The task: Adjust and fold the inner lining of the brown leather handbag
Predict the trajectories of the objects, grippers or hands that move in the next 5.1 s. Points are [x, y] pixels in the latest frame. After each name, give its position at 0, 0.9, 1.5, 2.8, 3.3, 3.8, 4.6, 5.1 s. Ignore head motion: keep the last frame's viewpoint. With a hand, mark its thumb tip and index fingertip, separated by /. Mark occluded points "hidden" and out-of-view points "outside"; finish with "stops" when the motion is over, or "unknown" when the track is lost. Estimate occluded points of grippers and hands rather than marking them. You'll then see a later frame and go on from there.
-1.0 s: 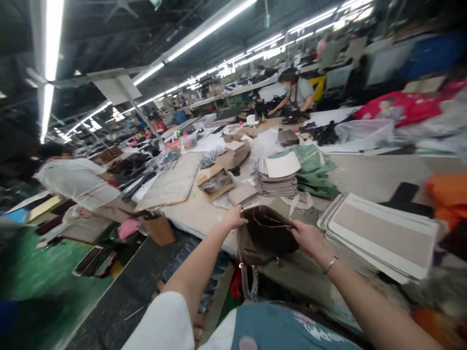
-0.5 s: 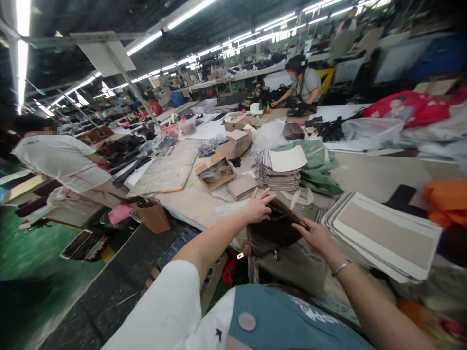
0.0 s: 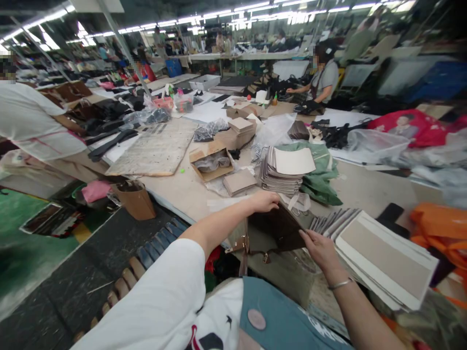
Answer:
brown leather handbag: [273, 231] [282, 230] [277, 234] [273, 243] [272, 241] [279, 241] [271, 236] [271, 236]
left hand: [277, 208]/[275, 206] [281, 204]/[278, 204] [282, 206]/[278, 205] [273, 220]/[274, 215] [278, 214]/[275, 212] [281, 211]/[278, 209] [274, 215]/[275, 203] [273, 208]/[272, 206]
right hand: [299, 232]/[299, 237] [294, 221]/[296, 223] [287, 214]/[292, 219] [291, 224]/[294, 230] [283, 224]/[288, 213] [288, 217]/[289, 217] [287, 211]/[288, 215] [284, 211]/[286, 215]

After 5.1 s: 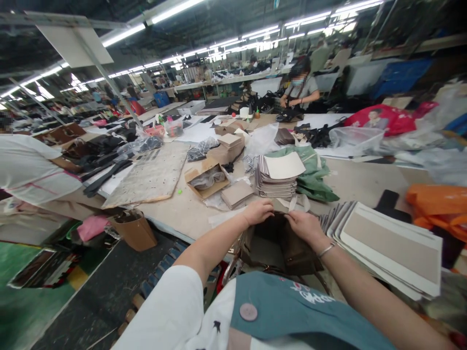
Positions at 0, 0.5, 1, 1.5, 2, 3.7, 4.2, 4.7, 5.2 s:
right hand: [286, 216]/[289, 219] [285, 216]/[289, 221] [279, 214]/[280, 215] [280, 213]/[282, 215] [280, 216]/[279, 213] [277, 215]/[280, 217] [280, 214]/[282, 206] [279, 207]/[280, 210] [275, 208]/[276, 209]

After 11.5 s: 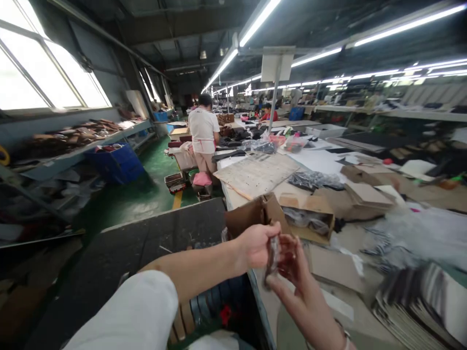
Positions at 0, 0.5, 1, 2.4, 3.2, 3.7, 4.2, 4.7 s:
brown leather handbag: [254, 222] outside outside outside outside outside outside outside
left hand: [275, 224]/[280, 233] [278, 236]/[284, 241] [306, 266]/[312, 263] outside outside outside outside outside
right hand: [274, 276]/[293, 239] outside unknown

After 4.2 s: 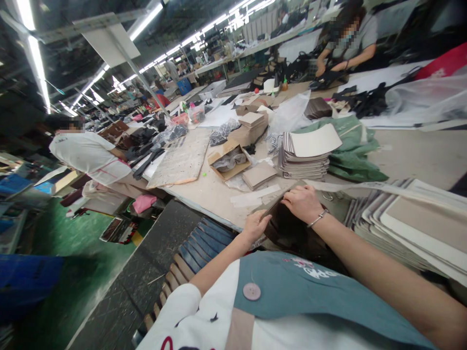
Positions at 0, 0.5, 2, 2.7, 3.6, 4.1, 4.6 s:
brown leather handbag: [296, 229] [293, 229] [290, 224] [292, 224] [303, 226] [293, 205] [286, 220]
left hand: [270, 217]/[271, 212] [269, 215]/[272, 210] [269, 204]/[265, 209] [283, 200]/[277, 196] [288, 191]/[282, 194] [266, 167]/[265, 173] [256, 210]/[253, 213]
right hand: [283, 199]/[289, 202] [281, 198]/[282, 196] [287, 192]/[288, 190] [286, 190]/[289, 190] [328, 254]/[345, 225] [330, 204]/[326, 205] [309, 193]/[309, 194]

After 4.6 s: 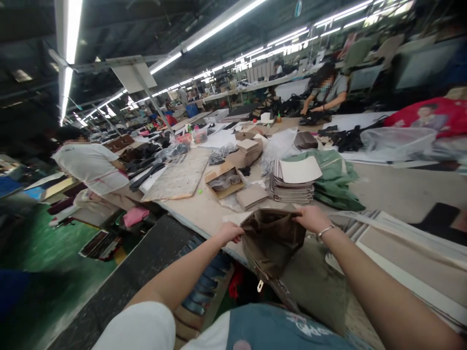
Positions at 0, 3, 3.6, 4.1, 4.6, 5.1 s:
brown leather handbag: [271, 243] hidden hidden [275, 238] [286, 244] [287, 242]

